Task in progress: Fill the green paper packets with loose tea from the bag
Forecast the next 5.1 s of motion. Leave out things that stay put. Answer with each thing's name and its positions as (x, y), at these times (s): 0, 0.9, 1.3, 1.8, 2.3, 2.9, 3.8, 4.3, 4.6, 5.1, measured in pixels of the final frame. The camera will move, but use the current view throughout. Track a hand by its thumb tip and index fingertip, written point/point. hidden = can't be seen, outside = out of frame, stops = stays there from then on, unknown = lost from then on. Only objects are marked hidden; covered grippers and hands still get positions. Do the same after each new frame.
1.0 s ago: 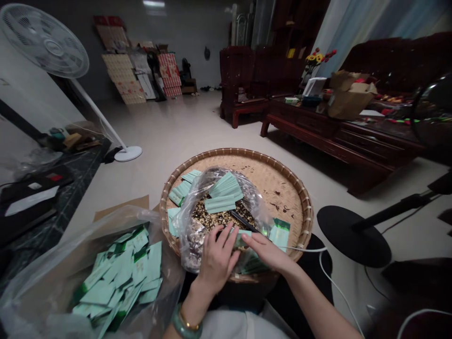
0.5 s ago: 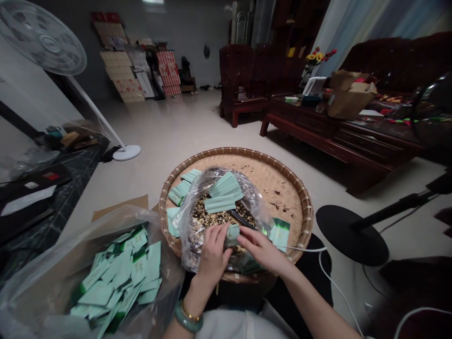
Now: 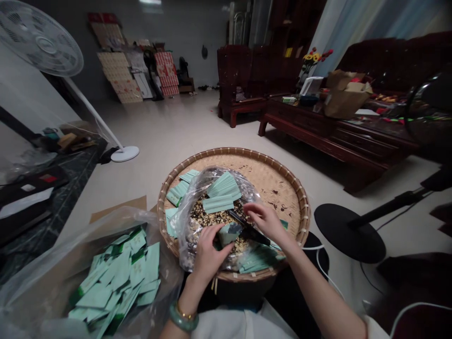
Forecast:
green paper tea packet: (228, 234) (224, 233) (225, 230) (225, 231) (223, 232) (203, 226) (205, 226) (213, 225) (217, 228) (217, 227)
left hand: (230, 242)/(226, 226) (226, 242)/(221, 224) (227, 238)/(223, 222) (227, 239)/(223, 222) (226, 238)/(223, 222) (210, 228)/(199, 215) (211, 229)/(202, 215) (215, 231)/(210, 215) (219, 231)/(217, 216) (218, 232)/(214, 216)
right hand: (248, 213)/(241, 211) (244, 214)/(238, 213) (243, 212)/(243, 209) (235, 227)/(229, 220) (233, 223)/(225, 223) (236, 238)/(229, 238) (226, 249)/(220, 242) (234, 228)/(229, 224) (232, 222)/(221, 214) (233, 224)/(228, 219)

